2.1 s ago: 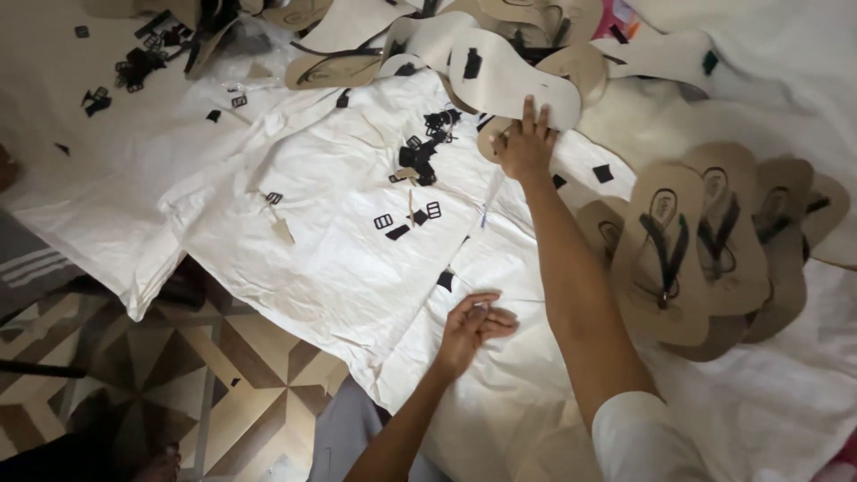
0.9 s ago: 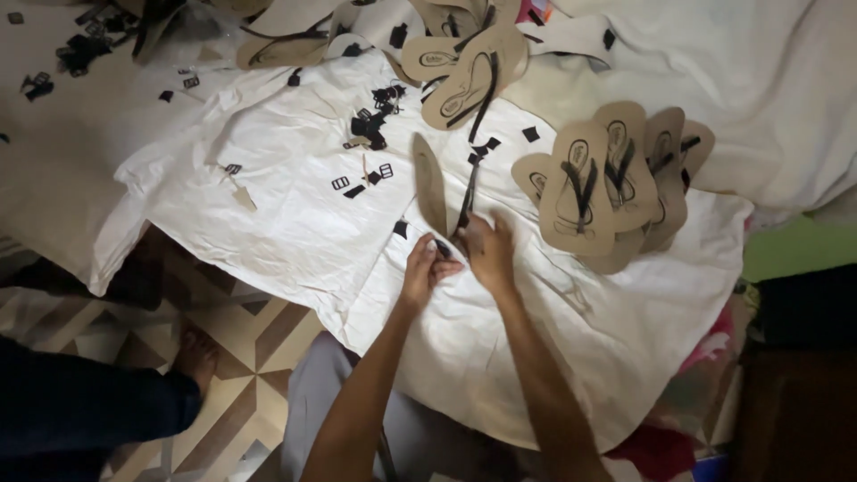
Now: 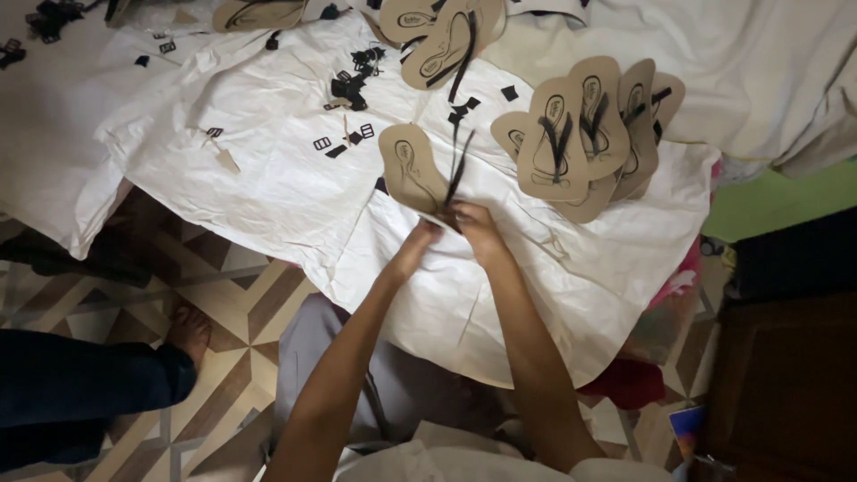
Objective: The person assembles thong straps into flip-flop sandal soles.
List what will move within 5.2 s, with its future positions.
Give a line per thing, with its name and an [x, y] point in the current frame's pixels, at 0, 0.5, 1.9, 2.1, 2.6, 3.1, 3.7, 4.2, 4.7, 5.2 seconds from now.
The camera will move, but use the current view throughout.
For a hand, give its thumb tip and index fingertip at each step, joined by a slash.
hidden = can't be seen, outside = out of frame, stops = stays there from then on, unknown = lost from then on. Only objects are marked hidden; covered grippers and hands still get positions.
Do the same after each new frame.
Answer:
tan flip-flop with black strap and white underside: [415, 178] [448, 191] [449, 193] [450, 195] [447, 195] [423, 210] [430, 211] [433, 216] [441, 223] [437, 225]
left hand: [436, 228]/[443, 219] [410, 220]/[415, 210] [464, 246]/[450, 237] [462, 246]/[449, 236] [461, 247]/[450, 235] [420, 202]/[393, 178] [418, 215]/[421, 192] [429, 208]/[430, 193] [445, 209]/[444, 199] [419, 195]/[434, 198]
right hand: [447, 216]/[442, 210] [454, 238]/[459, 228] [468, 215]/[465, 220] [485, 196]/[479, 194] [483, 201]/[486, 184] [465, 206]/[465, 195] [462, 209]/[459, 208] [464, 215]/[455, 214] [466, 209]/[461, 210] [467, 213]/[460, 217]

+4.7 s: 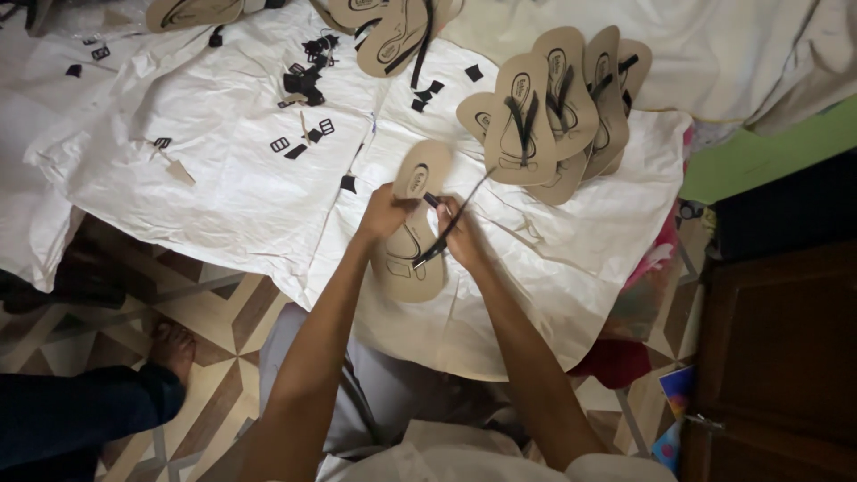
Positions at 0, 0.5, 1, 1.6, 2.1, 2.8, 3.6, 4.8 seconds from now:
left hand: [417, 207]/[415, 196] [388, 195]/[404, 196] [374, 195]/[392, 196] [374, 197]/[392, 195] [371, 201]/[387, 196] [377, 202]/[395, 198] [391, 205]/[399, 210] [394, 209]/[400, 208]
right hand: [438, 206]/[433, 207] [439, 210]/[433, 214] [428, 214]/[430, 218] [418, 218]/[419, 187] [398, 226]/[386, 202] [394, 231]/[404, 240] [384, 243]/[395, 241] [407, 247]/[427, 220]

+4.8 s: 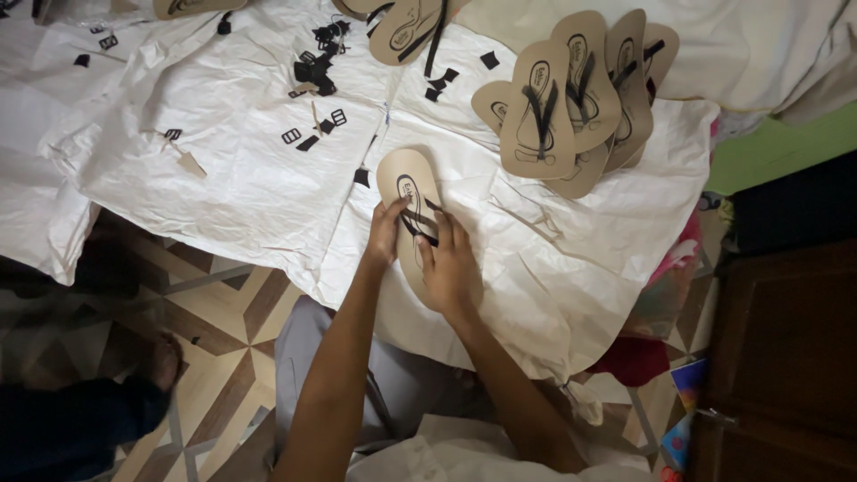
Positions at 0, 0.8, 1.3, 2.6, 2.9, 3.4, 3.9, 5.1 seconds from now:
tan flip-flop with black strap and white underside: [420, 222] [420, 219] [421, 217] [555, 75] stops
tan flip-flop with black strap: [414, 20] [414, 20] [414, 20] outside outside [422, 51] [462, 147] [457, 156]
left hand: [406, 197]/[412, 196] [409, 211]/[412, 197] [410, 210]/[412, 194] [446, 120]/[447, 127] [445, 119]/[447, 123] [435, 106]/[450, 120] [427, 124]/[422, 106] [428, 128]/[424, 121]
right hand: [420, 238]/[441, 210] [403, 238]/[440, 200] [407, 227]/[446, 180] [446, 31]/[446, 22] [437, 63]/[422, 42] [425, 7]/outside [448, 109]/[446, 108] [474, 132]/[472, 126]

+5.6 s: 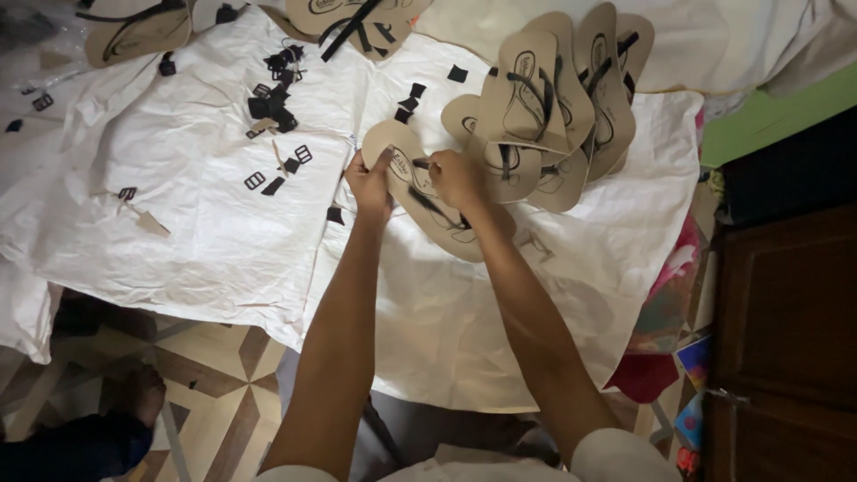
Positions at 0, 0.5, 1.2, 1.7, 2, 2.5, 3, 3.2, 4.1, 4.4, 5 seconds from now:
left hand: [389, 151]/[385, 144] [397, 176]/[394, 163] [409, 184]/[403, 172] [408, 185]/[406, 173] [404, 184]/[399, 171] [410, 184]/[407, 168] [398, 168]/[400, 170] [399, 165]/[407, 174] [410, 169]/[412, 183] stops
right hand: [432, 168]/[430, 168] [428, 176]/[419, 170] [435, 174]/[425, 170] [438, 175]/[429, 167] [444, 175]/[437, 165] [434, 197]/[426, 177] [426, 164]/[425, 163] [443, 174]/[444, 161] [394, 229]/[389, 219] [439, 195]/[442, 193] [413, 211]/[420, 218]

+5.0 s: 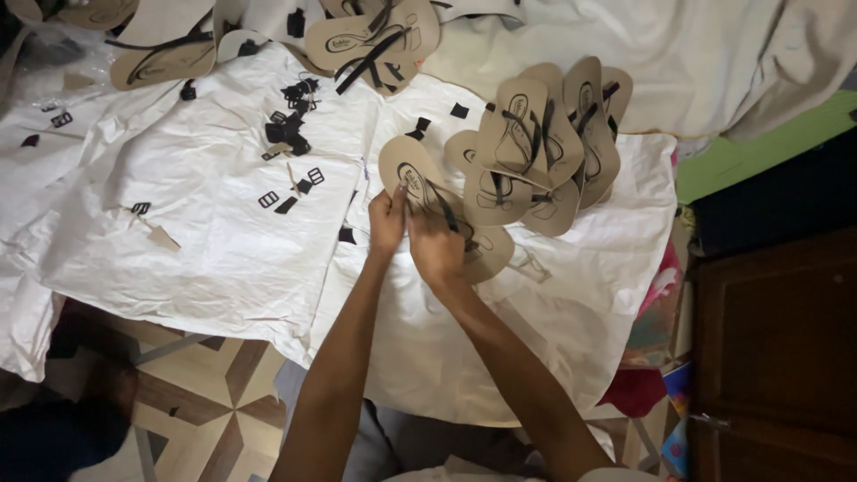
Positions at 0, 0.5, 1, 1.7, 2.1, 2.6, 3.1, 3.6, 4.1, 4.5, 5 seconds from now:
tan flip-flop with black strap: [437, 208] [434, 209] [430, 214] [425, 220] [433, 217] [429, 217] [426, 215] [428, 214] [431, 215] [429, 195] [534, 126]
left hand: [403, 184]/[409, 202] [400, 185]/[406, 201] [422, 195]/[416, 179] [416, 205]/[409, 194] [422, 192]/[391, 171] [436, 229]/[434, 233] [425, 239]/[429, 236] [408, 218]/[424, 225] [406, 204]/[410, 211] [384, 197]/[391, 211] [398, 193]/[398, 206]
right hand: [411, 220]/[417, 226] [437, 217]/[437, 193] [454, 220]/[448, 221] [438, 243]/[445, 237] [454, 232]/[452, 228] [451, 234]/[452, 230] [453, 234]/[452, 228] [465, 220]/[457, 224] [465, 217]/[452, 223] [426, 231]/[434, 219] [526, 131]/[534, 134]

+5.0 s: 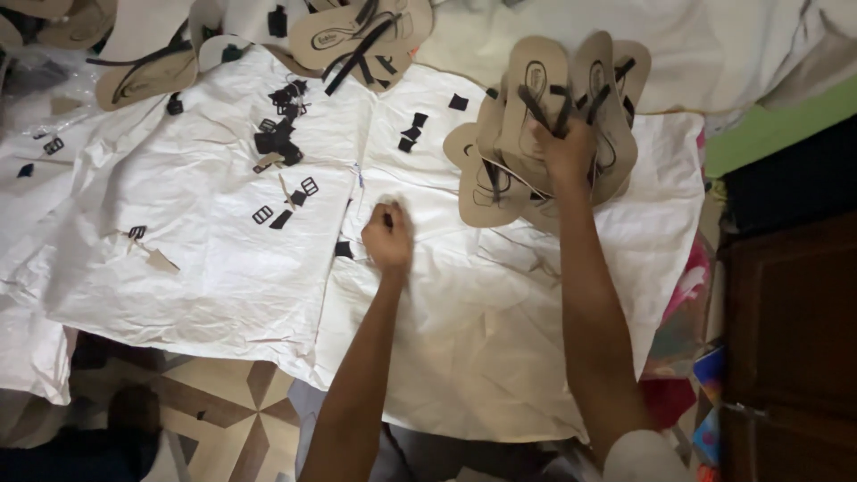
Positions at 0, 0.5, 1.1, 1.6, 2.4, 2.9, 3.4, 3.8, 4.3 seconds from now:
tan flip-flop with black strap: hidden [368, 59] [367, 67] [369, 69] [357, 70] [323, 81] [305, 183] [420, 215] [456, 259]
left hand: [394, 201]/[395, 214] [391, 200]/[394, 213] [391, 202]/[393, 213] [389, 204]/[390, 217] [391, 205]/[392, 219] [392, 203]/[391, 218] [398, 217]/[381, 215] [395, 219]/[363, 203] [403, 249]/[424, 204]
right hand: [530, 122]/[539, 123] [420, 132]/[442, 98] [382, 79]/[385, 68] [387, 66]/[391, 66] [368, 67]/[375, 69] [312, 101]/[317, 102] [320, 223]/[323, 221] [470, 273]/[461, 276] [510, 286]/[504, 267]

